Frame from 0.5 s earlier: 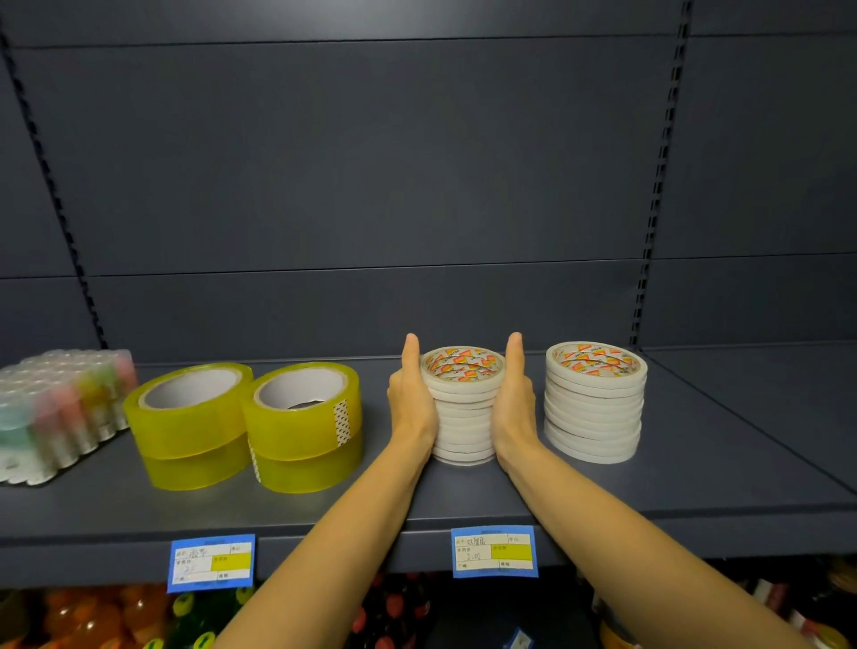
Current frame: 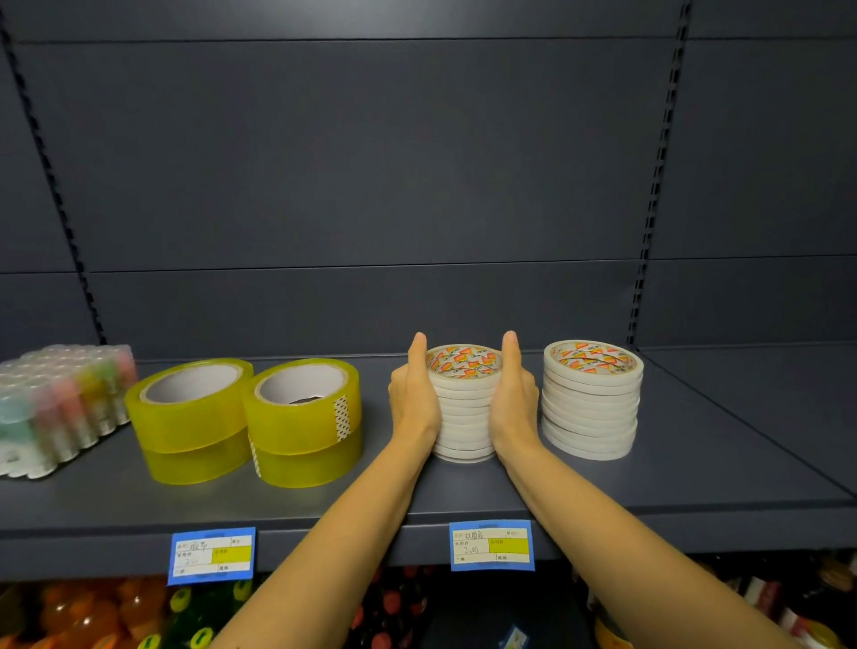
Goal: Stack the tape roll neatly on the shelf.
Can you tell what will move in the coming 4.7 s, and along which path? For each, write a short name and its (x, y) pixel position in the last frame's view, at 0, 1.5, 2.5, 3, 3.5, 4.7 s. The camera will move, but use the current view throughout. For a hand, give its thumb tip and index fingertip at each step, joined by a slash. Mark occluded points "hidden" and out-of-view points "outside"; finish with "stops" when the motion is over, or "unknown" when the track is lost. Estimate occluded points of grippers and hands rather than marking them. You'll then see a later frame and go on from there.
stack of two yellow tape rolls: (304, 422) (304, 422) (325, 420) (340, 413) (295, 417) (295, 417)
stack of two yellow tape rolls: (193, 419) (193, 419) (193, 419) (193, 419) (139, 418) (208, 414)
left hand: (420, 334)/(458, 363) (418, 369)/(440, 372) (256, 360)/(290, 366) (266, 363)/(307, 376) (175, 363)/(190, 363) (149, 362)/(209, 373)
right hand: (507, 334)/(469, 352) (528, 347)/(503, 341) (373, 361)/(347, 375) (392, 357)/(369, 377) (259, 367)/(247, 316) (251, 353)/(261, 364)

